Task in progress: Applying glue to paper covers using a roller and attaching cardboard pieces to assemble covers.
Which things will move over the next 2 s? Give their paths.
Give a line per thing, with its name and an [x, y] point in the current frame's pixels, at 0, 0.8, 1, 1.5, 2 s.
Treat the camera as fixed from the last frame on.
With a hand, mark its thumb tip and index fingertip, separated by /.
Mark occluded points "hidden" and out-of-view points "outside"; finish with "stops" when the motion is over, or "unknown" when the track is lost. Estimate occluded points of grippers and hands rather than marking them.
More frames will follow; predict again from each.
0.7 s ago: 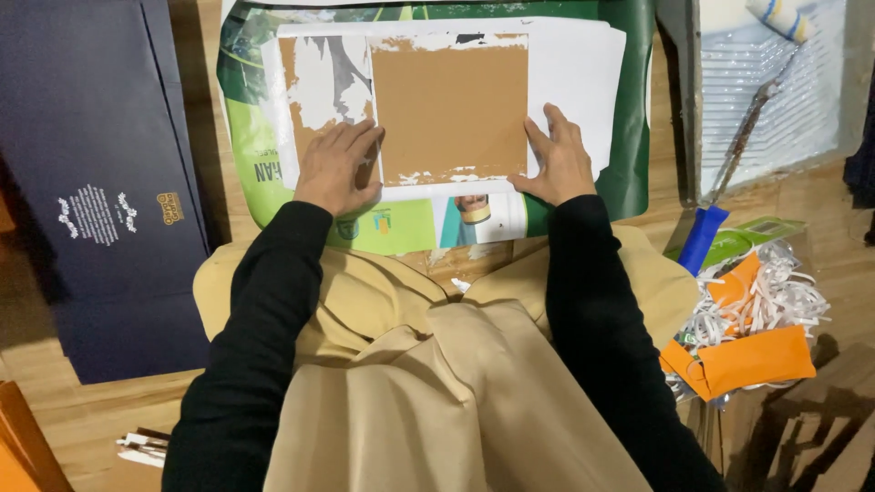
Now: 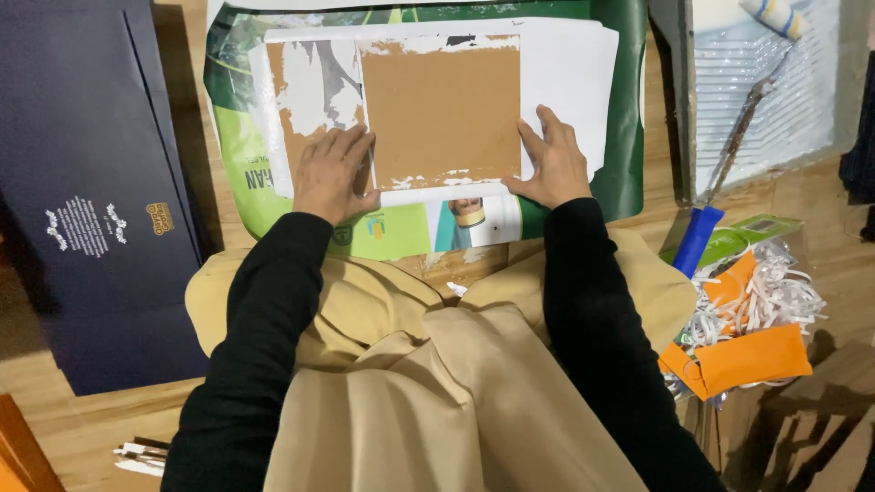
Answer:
right hand: [506, 184]/[522, 124] [507, 184]/[521, 124] [505, 184]/[522, 123] [506, 183]/[521, 121] [539, 142]/[544, 106]

